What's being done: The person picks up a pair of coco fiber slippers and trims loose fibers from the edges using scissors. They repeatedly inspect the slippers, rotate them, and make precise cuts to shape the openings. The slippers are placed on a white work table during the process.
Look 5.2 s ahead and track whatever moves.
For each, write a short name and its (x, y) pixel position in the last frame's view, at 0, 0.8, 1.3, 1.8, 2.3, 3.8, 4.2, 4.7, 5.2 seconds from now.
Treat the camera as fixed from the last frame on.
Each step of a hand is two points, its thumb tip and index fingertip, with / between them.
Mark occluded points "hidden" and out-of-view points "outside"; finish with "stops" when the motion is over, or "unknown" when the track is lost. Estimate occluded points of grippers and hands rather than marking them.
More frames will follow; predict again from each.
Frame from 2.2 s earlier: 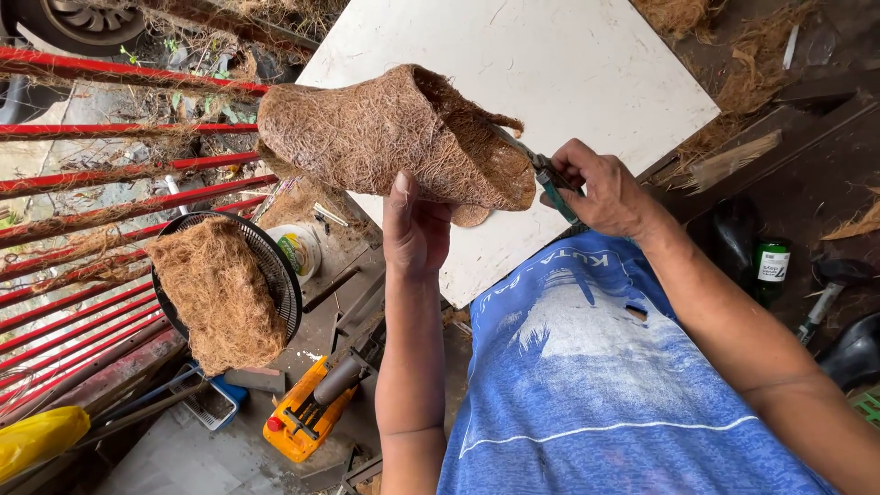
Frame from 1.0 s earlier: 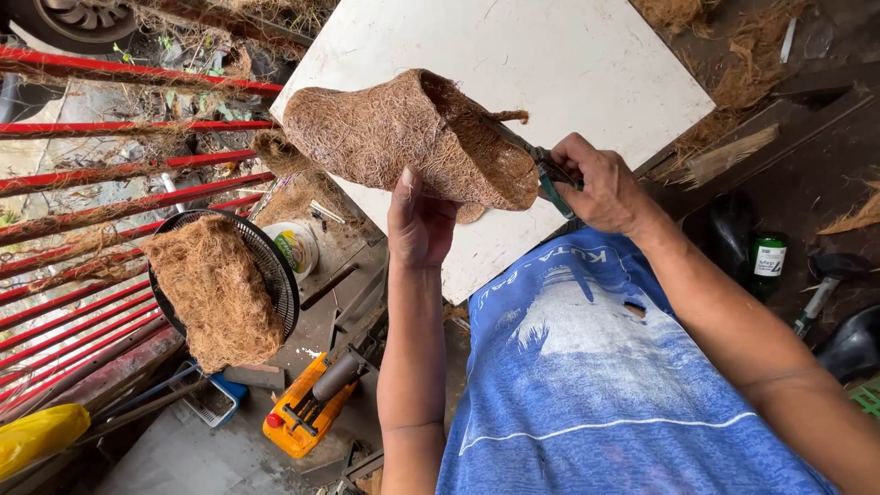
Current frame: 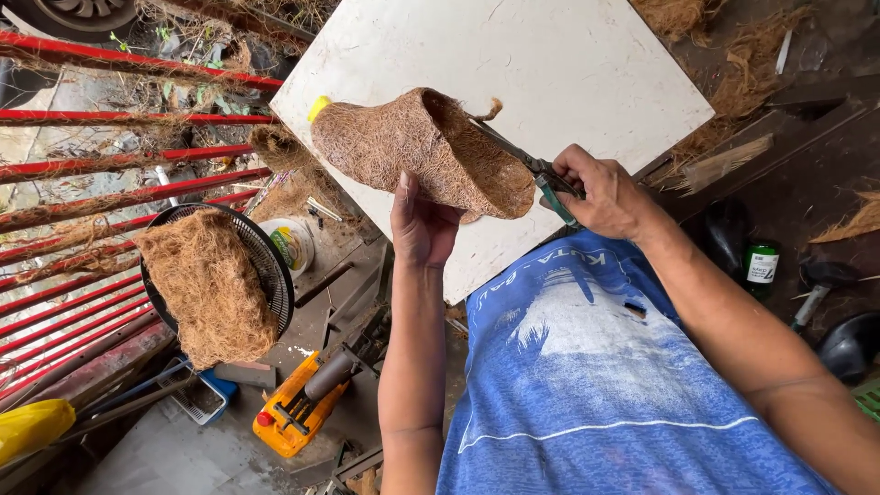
coco fiber slipper: (417, 151) (416, 166) (357, 238) (391, 246) (393, 203) (395, 197) stops
coco fiber slipper: (470, 212) (470, 212) (470, 212) (470, 212) (366, 201) (374, 195) (367, 202) (376, 199) (375, 200)
teal-handled scissors: (539, 169) (549, 148) (564, 126) (552, 132) stops
left hand: (403, 171)/(428, 160) (413, 189)/(435, 175) (408, 254)/(379, 223) (417, 273)/(400, 252) (399, 242)/(387, 218) (423, 237)/(376, 218) (424, 237)/(378, 220) (427, 235)/(391, 221) (426, 234)/(390, 221)
right hand: (551, 190)/(557, 179) (549, 176)/(559, 170) (576, 147)/(587, 134) (499, 176)/(499, 161) (446, 174)/(441, 137) (480, 172)/(446, 155) (466, 187)/(445, 157) (480, 190)/(457, 154) (480, 192)/(459, 154)

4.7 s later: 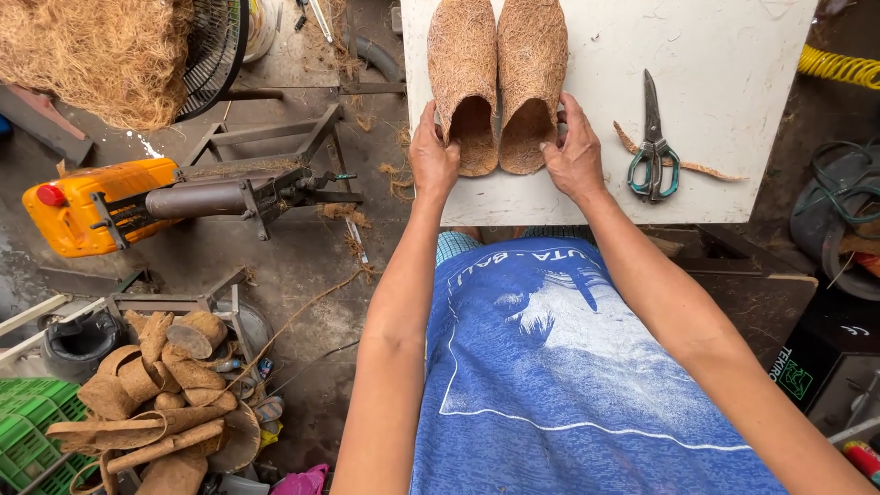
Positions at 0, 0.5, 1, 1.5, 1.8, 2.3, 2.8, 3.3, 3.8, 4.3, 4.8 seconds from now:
coco fiber slipper: (463, 80) (463, 81) (463, 82) (463, 81) (464, 81) (462, 82) (468, 87) (397, 123) (479, 118) (464, 165) (450, 182)
coco fiber slipper: (531, 78) (531, 79) (532, 79) (532, 79) (531, 80) (529, 80) (529, 82) (511, 77) stops
left hand: (451, 142)/(429, 99) (453, 141)/(429, 99) (451, 143)/(428, 100) (450, 143)/(428, 100) (451, 143)/(428, 100) (418, 81)/(394, 75) (477, 45)/(417, 5) (358, 123)/(311, 104) (432, 229)/(396, 175) (492, 236)/(465, 116) (472, 222)/(430, 120)
right hand: (550, 144)/(565, 90) (547, 146)/(565, 92) (546, 145)/(565, 92) (546, 145)/(564, 92) (544, 144)/(563, 92) (549, 147)/(565, 93) (557, 145)/(568, 91) (602, 114)/(609, 101) (531, 93)/(528, 127) (483, 171)/(469, 188) (508, 185)/(485, 177)

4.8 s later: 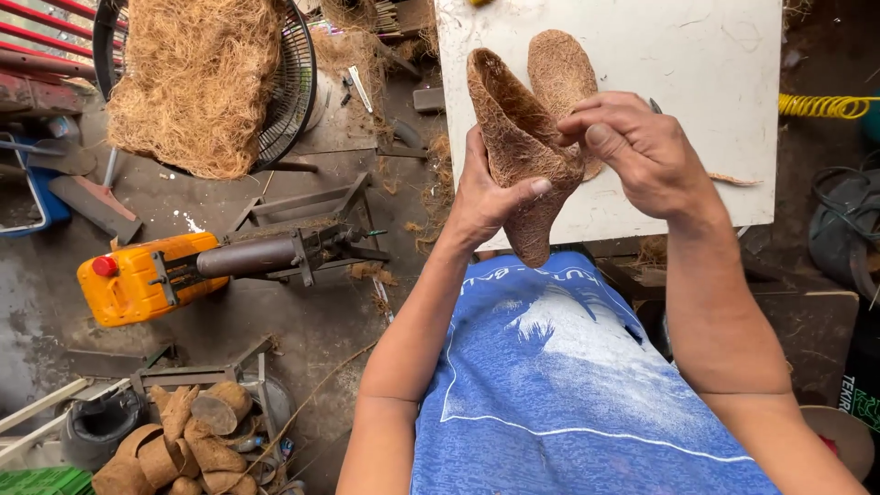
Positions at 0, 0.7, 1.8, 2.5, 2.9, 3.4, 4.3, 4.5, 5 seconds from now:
coco fiber slipper: (524, 154) (513, 140) (520, 143) (521, 144) (527, 146) (525, 134) (538, 126) (544, 107) (521, 153)
left hand: (548, 182)/(498, 113) (540, 181)/(478, 110) (552, 193)/(501, 113) (557, 178)/(500, 115) (552, 178)/(514, 107) (565, 170)/(533, 111) (539, 151)/(526, 127) (477, 160)/(436, 95) (445, 93)/(488, 73)
right hand: (589, 125)/(562, 133) (574, 137)/(560, 136) (559, 154)/(549, 169) (573, 150)/(563, 150) (547, 158)/(562, 165) (590, 128)/(564, 113) (576, 126)/(562, 115) (614, 109)/(590, 84) (589, 132)/(552, 115)

